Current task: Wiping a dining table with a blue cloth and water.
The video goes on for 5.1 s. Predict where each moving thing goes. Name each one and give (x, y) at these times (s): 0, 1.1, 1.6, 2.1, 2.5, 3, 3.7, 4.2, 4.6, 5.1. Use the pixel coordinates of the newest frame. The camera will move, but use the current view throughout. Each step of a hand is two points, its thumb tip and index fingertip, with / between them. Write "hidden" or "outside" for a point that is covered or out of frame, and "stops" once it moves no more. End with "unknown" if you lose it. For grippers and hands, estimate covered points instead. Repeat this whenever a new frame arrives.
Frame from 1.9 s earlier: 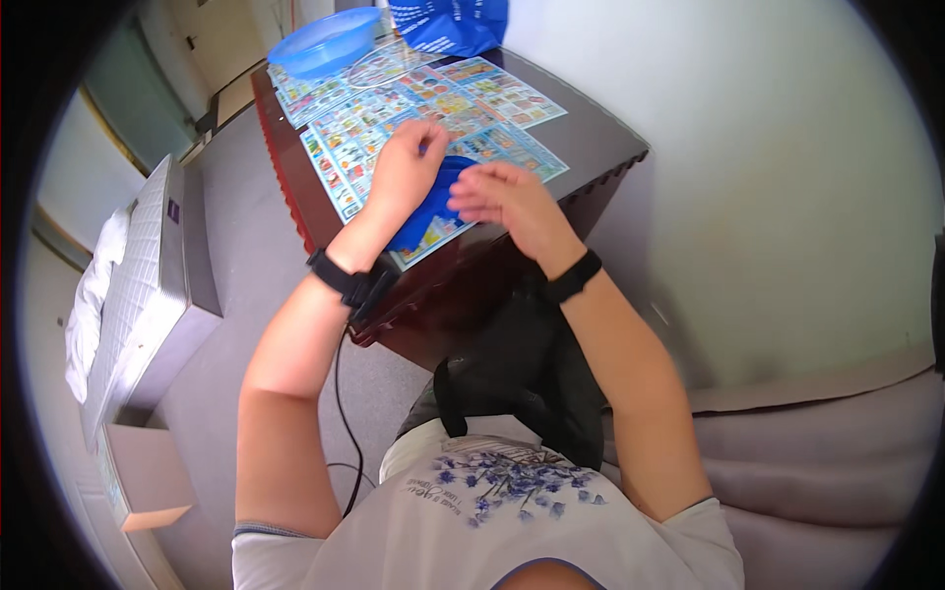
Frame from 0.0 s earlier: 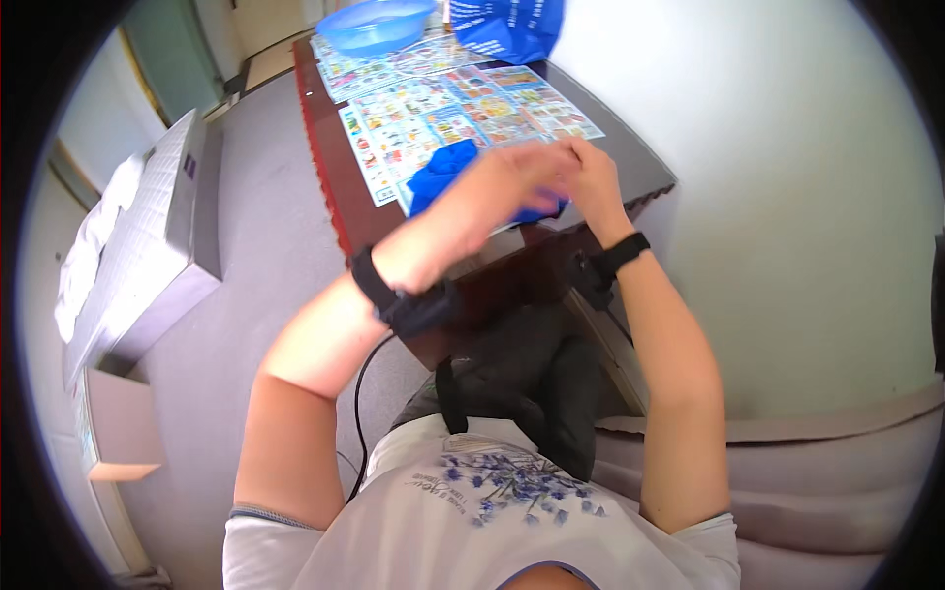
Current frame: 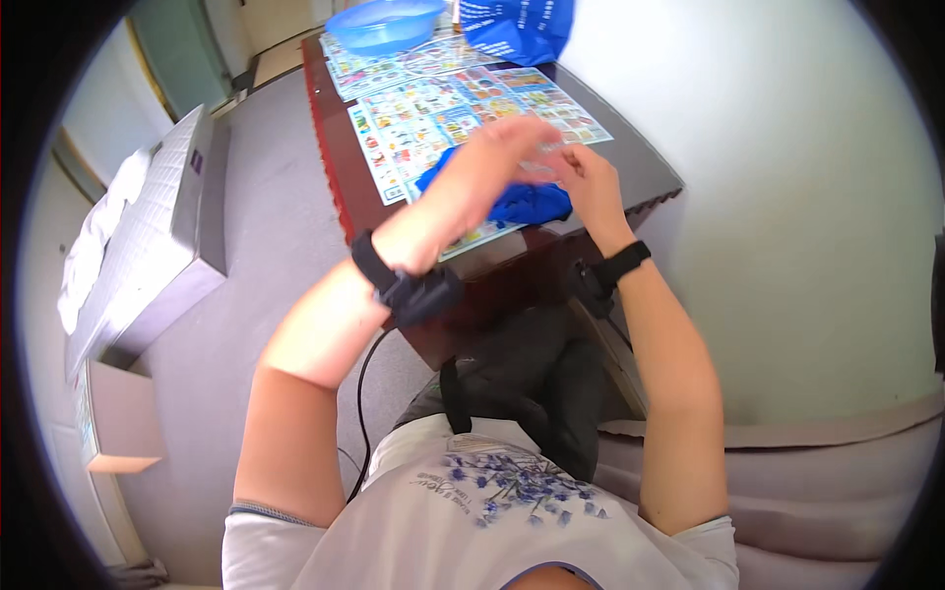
blue cloth: (495, 192) (495, 192) (495, 192) (495, 192) (495, 192) (495, 192) (402, 221) (359, 256) (331, 194) (318, 135)
left hand: (551, 130)/(564, 138) (424, 68)/(438, 67) (480, 58)/(479, 45) (427, 36)/(423, 37) (431, 53)/(444, 57) (465, 80)/(471, 93) (438, 264)/(436, 213) (386, 283)/(365, 249) (351, 212)/(340, 192) (335, 144)/(329, 132)
right hand: (560, 159)/(557, 157) (448, 183)/(447, 176) (456, 177)/(438, 182) (452, 174)/(438, 174) (438, 183)/(425, 183) (510, 195)/(506, 186) (452, 238)/(450, 205) (423, 241)/(418, 223) (425, 254)/(420, 234) (436, 258)/(427, 238)

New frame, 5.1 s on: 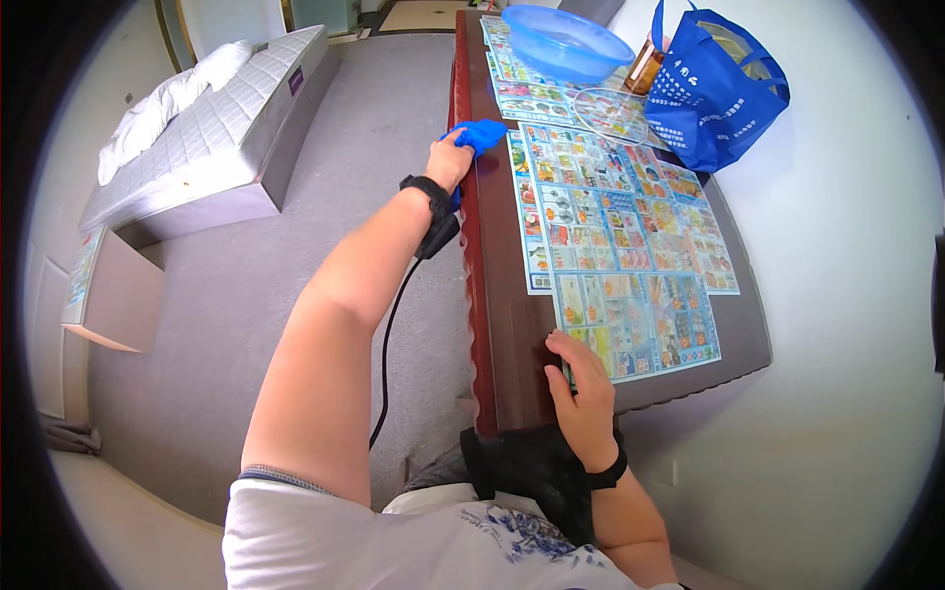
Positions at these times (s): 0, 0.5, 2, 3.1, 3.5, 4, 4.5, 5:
blue cloth: (470, 145) (479, 189) (458, 377) (447, 267) (458, 258) (441, 221) (455, 274) (465, 385)
left hand: (469, 149)/(465, 129) (488, 194)/(482, 168) (471, 371)/(479, 340) (478, 254)/(472, 228) (471, 232)/(479, 220) (452, 201)/(459, 188) (471, 258)/(481, 243) (486, 394)/(484, 358)
right hand: (558, 368)/(559, 345) (567, 357)/(564, 342) (526, 348)/(525, 324) (528, 353)/(526, 329) (535, 356)/(534, 332) (528, 359)/(526, 335) (530, 352)/(528, 330) (530, 350)/(529, 328)

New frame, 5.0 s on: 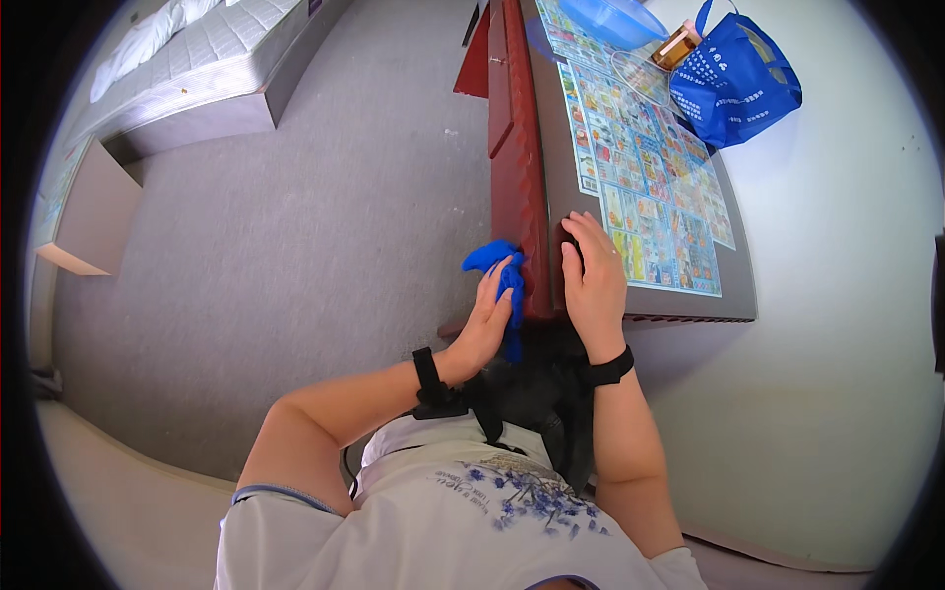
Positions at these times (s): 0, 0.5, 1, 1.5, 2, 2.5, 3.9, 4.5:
blue cloth: (501, 277) (489, 245) (489, 157) (484, 209) (552, 236) (538, 152) (551, 154) (609, 240)
left hand: (513, 294)/(511, 261) (499, 236)/(502, 224) (498, 145)/(490, 141) (498, 192)/(501, 186) (564, 294)/(588, 259) (557, 187)/(569, 158) (556, 192)/(570, 177) (597, 286)/(627, 276)
right hand: (574, 244)/(575, 225) (574, 246)/(574, 226) (571, 250)/(573, 229) (568, 248)/(571, 228) (619, 255)/(625, 237) (602, 267)/(609, 250) (602, 269)/(620, 248) (644, 281)/(658, 265)

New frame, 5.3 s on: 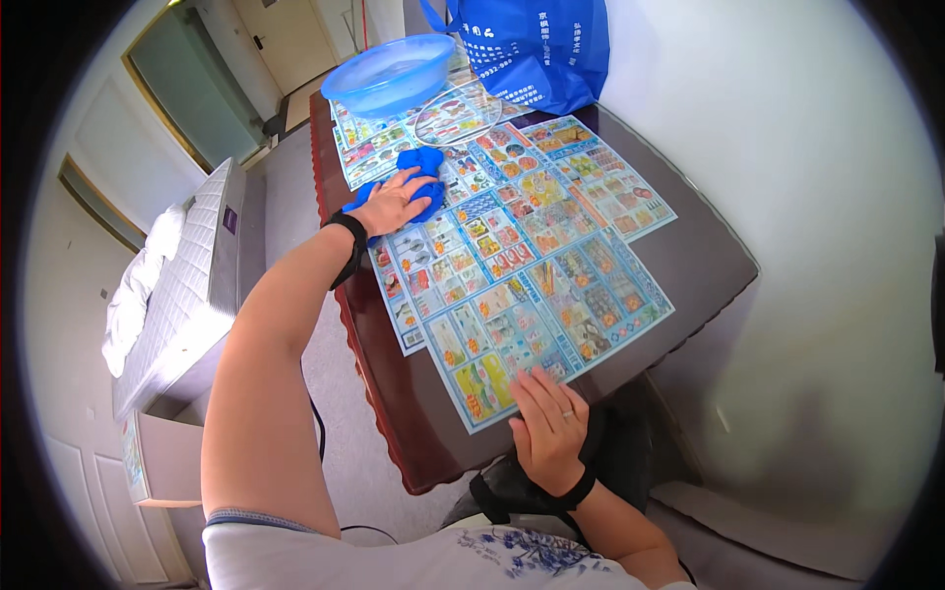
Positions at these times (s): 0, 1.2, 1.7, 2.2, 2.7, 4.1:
blue cloth: (405, 189) (488, 321) (574, 315) (509, 191) (484, 143) (626, 273)
left hand: (433, 204)/(440, 185) (516, 366)/(539, 331) (594, 364)/(617, 330) (542, 221)/(548, 196) (517, 159)/(517, 143) (642, 320)/(665, 291)
right hand: (519, 417)/(524, 386) (556, 401)/(560, 369) (627, 349)/(636, 322) (596, 356)/(604, 326) (594, 366)/(599, 334) (648, 347)/(674, 313)

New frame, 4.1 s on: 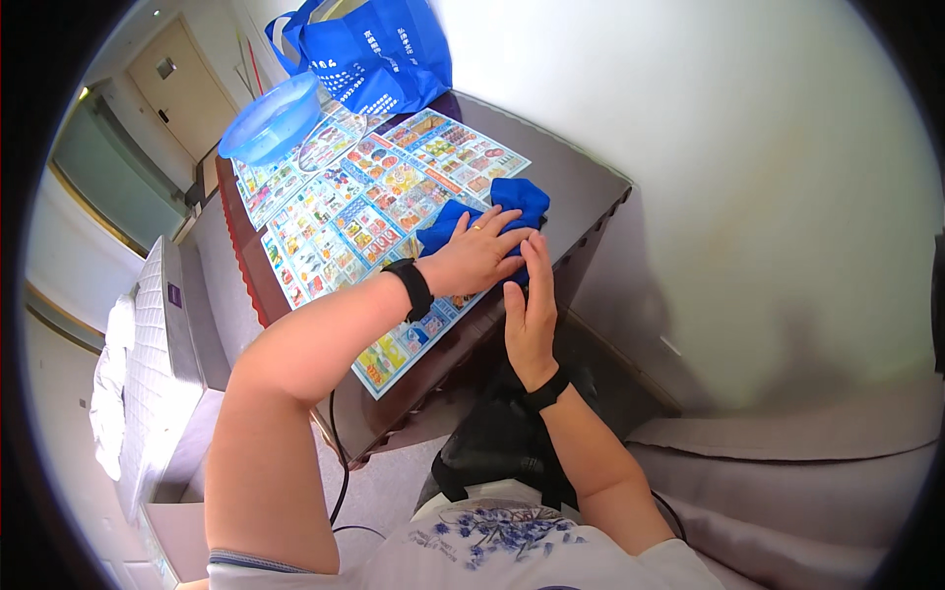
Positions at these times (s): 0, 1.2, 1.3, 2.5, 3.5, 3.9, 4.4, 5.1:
blue cloth: (490, 227) (400, 141) (403, 143) (507, 160) (448, 140) (544, 191) (578, 175) (454, 113)
left hand: (519, 264)/(534, 232) (429, 147)/(426, 134) (432, 151)/(429, 137) (533, 182)/(543, 160) (477, 155)/(478, 136) (560, 227)/(582, 207) (604, 191)/(613, 175) (478, 114)/(473, 105)
right hand: (514, 281)/(530, 244) (486, 306)/(488, 270) (486, 305)/(489, 269) (531, 254)/(542, 223) (514, 261)/(526, 226) (540, 255)/(560, 221) (569, 255)/(586, 224) (518, 254)/(533, 219)

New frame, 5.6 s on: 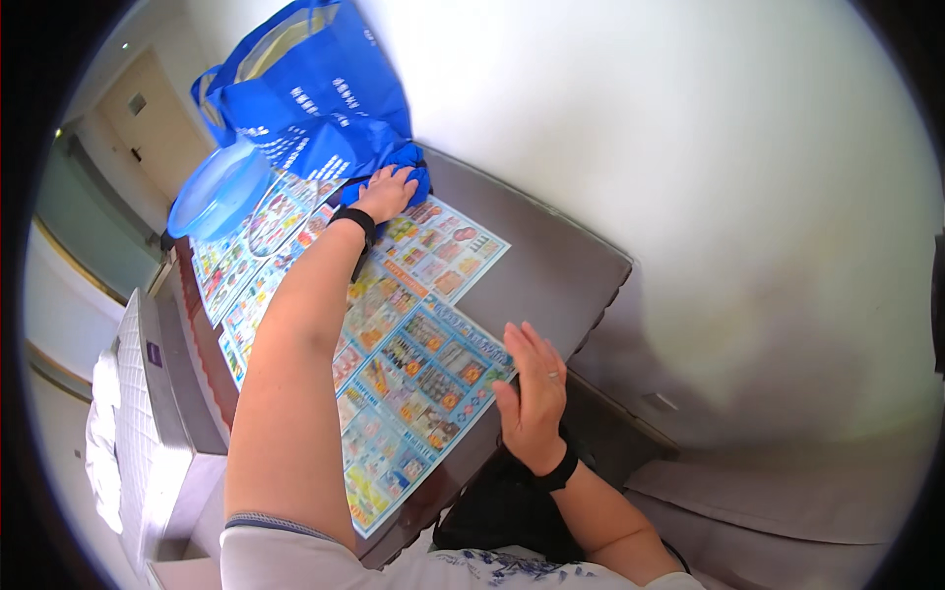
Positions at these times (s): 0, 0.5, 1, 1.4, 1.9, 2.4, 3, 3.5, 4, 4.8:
blue cloth: (393, 177) (271, 308) (239, 347) (280, 285) (365, 207) (338, 262) (253, 388) (254, 387) (286, 361) (391, 252)
left hand: (420, 184)/(414, 170) (298, 307)/(296, 285) (260, 340)/(257, 318) (312, 281)/(307, 261) (401, 208)/(395, 190) (374, 270)/(376, 245) (284, 400)/(282, 369) (286, 403)/(285, 371) (323, 376)/(324, 342) (436, 267)/(435, 237)
right hand: (503, 378)/(516, 337) (517, 359)/(528, 324) (499, 376)/(505, 345) (496, 385)/(502, 351) (486, 401)/(496, 364) (493, 393)/(500, 359) (499, 378)/(503, 348) (482, 397)/(486, 364) (481, 398)/(486, 366) (477, 408)/(482, 373)

